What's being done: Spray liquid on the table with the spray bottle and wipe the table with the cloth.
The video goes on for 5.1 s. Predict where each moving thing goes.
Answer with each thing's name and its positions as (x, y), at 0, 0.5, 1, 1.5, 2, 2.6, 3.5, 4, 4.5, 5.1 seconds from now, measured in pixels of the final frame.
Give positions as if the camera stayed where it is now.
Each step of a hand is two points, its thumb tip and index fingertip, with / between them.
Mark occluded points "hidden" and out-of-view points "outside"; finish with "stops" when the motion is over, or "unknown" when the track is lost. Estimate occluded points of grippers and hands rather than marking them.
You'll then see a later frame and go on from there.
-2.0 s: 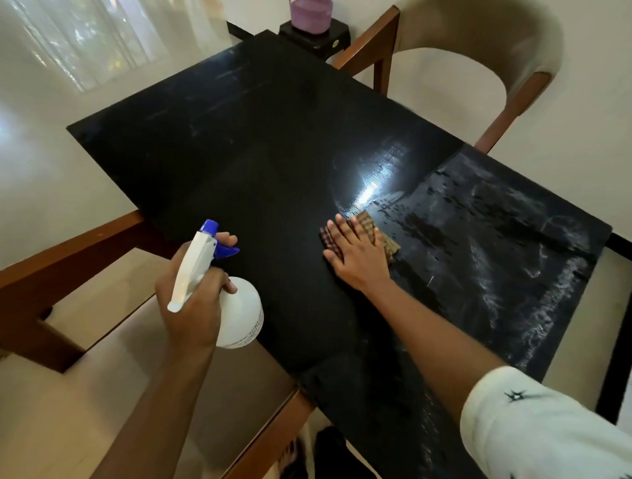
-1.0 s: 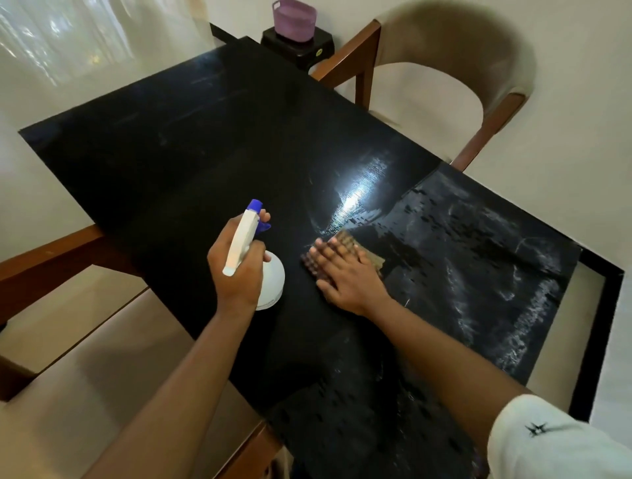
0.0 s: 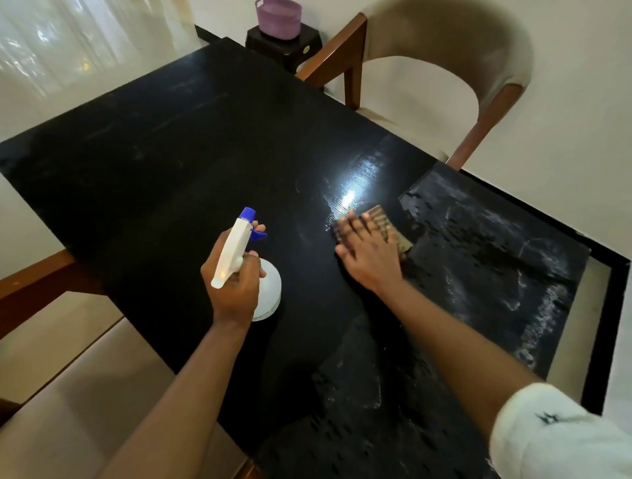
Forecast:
white spray bottle with blue nozzle: (251, 269) (249, 269) (249, 268) (298, 235) (348, 211) (363, 206) (361, 207) (362, 203) (359, 211) (321, 393)
brown checkered cloth: (373, 232) (377, 224) (372, 233) (367, 245) (406, 209) (427, 194) (464, 146) (448, 163) (500, 121) (539, 339)
left hand: (253, 250)/(242, 229) (254, 242)/(243, 222) (253, 246)/(247, 228) (304, 214)/(310, 191) (351, 194)/(358, 173) (366, 185)/(372, 169) (367, 186)/(352, 172) (366, 186)/(360, 175) (369, 187)/(358, 177) (356, 349)/(372, 312)
right hand: (339, 248)/(342, 219) (344, 229)/(353, 203) (342, 251)/(344, 224) (343, 271)/(337, 241) (382, 228)/(378, 204) (404, 212)/(397, 188) (461, 153)/(462, 139) (444, 171)/(439, 157) (494, 133)/(490, 112) (541, 340)/(549, 308)

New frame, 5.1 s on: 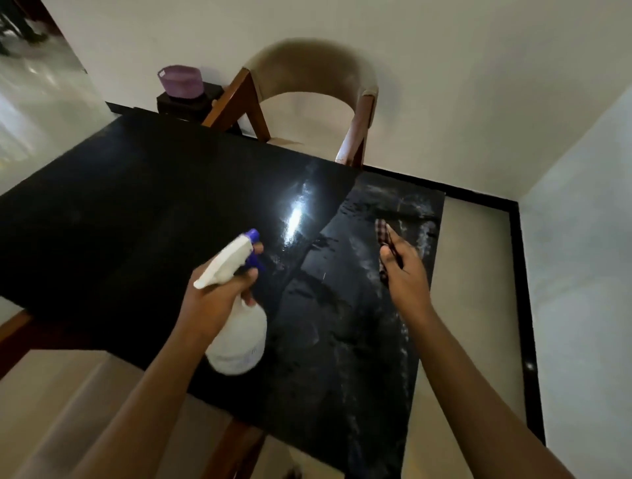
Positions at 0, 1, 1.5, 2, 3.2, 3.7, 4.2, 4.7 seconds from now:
white spray bottle with blue nozzle: (235, 306) outside outside outside (184, 444) (182, 338) (199, 323) (217, 309)
brown checkered cloth: (386, 247) (287, 389) (272, 354) (261, 393) (284, 366) (302, 307) (314, 283) (306, 316)
left hand: (252, 274)/(254, 247) outside unknown
right hand: (384, 246)/(388, 227) (281, 400)/(281, 362) (249, 382)/(244, 349) (241, 428)/(225, 396) (257, 402)/(250, 367) (273, 328)/(273, 302) (288, 298)/(289, 277) (284, 338)/(278, 314)

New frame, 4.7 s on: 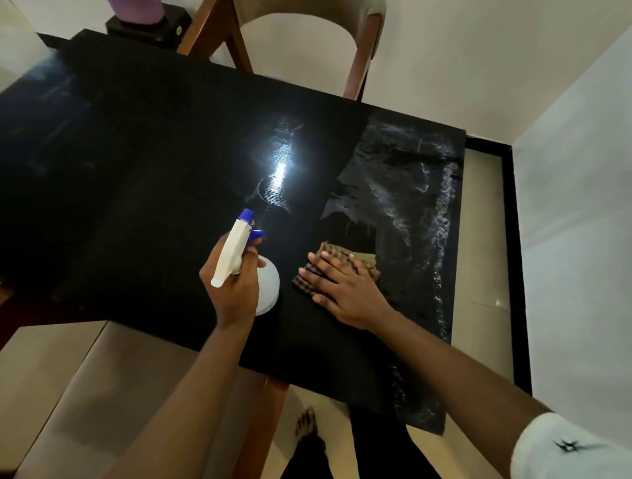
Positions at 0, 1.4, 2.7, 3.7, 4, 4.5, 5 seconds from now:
white spray bottle with blue nozzle: (250, 266) (295, 196) (314, 153) (318, 143) stops
brown checkered cloth: (336, 268) (356, 196) (373, 165) (388, 113) (377, 99) (382, 139) (400, 93)
left hand: (251, 241)/(239, 221) (298, 171)/(283, 167) (315, 132)/(305, 122) (323, 118)/(304, 119) (322, 120)/(298, 121) (322, 119)/(304, 117) (313, 126)/(307, 117)
right hand: (316, 293)/(304, 268) (339, 217)/(328, 200) (356, 185)/(345, 171) (368, 116)/(365, 105) (381, 102)/(377, 99) (368, 153)/(356, 138) (404, 95)/(399, 90)

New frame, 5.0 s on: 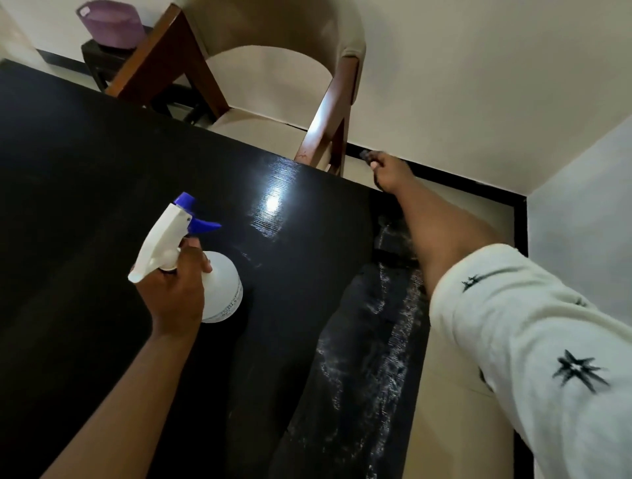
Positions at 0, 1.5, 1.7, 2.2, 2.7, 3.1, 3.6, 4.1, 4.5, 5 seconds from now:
white spray bottle with blue nozzle: (196, 264) outside outside outside outside outside outside outside (203, 418) (248, 333)
brown checkered cloth: (369, 158) outside outside outside outside outside (308, 416) (305, 417) (344, 324) (361, 259)
left hand: (188, 238)/(185, 220) outside outside outside outside outside outside (166, 428)/(157, 408) (213, 359)/(215, 341) (254, 293)/(259, 264)
right hand: (373, 162)/(370, 153) outside outside outside outside outside/(236, 461) (272, 440)/(281, 384) (270, 460)/(268, 407) (308, 351)/(311, 309) (333, 277)/(333, 246)

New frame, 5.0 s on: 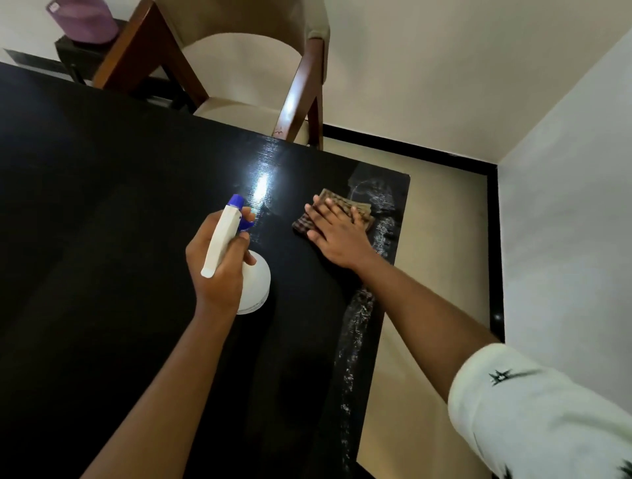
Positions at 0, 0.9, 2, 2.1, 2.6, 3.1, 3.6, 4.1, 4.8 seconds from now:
white spray bottle with blue nozzle: (239, 260) (263, 232) (263, 242) (258, 262) outside outside outside outside outside
brown checkered cloth: (334, 214) (340, 215) (439, 180) (454, 221) outside outside outside outside outside
left hand: (241, 230)/(242, 206) (265, 205)/(264, 185) (268, 217)/(262, 193) (268, 236)/(267, 209) outside outside outside outside outside
right hand: (311, 231)/(309, 206) (319, 237)/(314, 211) (471, 170)/(446, 171) (495, 211)/(462, 205) outside/(424, 429) outside outside outside outside

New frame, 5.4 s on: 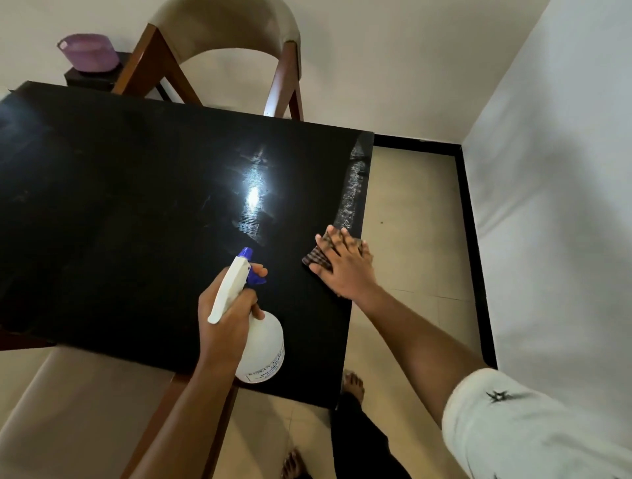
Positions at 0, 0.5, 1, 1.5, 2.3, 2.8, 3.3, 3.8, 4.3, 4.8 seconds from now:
white spray bottle with blue nozzle: (250, 320) (272, 267) (287, 251) (305, 214) (318, 176) (325, 163) (314, 186) (315, 192) (285, 210) (186, 432)
brown checkered cloth: (334, 252) (336, 243) (336, 244) (346, 186) (349, 170) (359, 121) (359, 139) (369, 137) (363, 145) (287, 351)
left hand: (252, 291)/(260, 270) (272, 242)/(288, 216) (289, 226)/(298, 203) (299, 203)/(310, 170) (314, 170)/(317, 145) (324, 158)/(324, 136) (312, 178)/(317, 148) (314, 177)/(318, 150) (285, 194)/(288, 165) (195, 383)/(195, 354)
right hand: (313, 265)/(320, 237) (319, 260)/(318, 234) (319, 265)/(317, 235) (330, 198)/(333, 176) (336, 182)/(337, 162) (359, 119)/(364, 123) (357, 145)/(360, 139) (370, 138)/(371, 129) (361, 143)/(367, 133) (288, 325)/(285, 316)

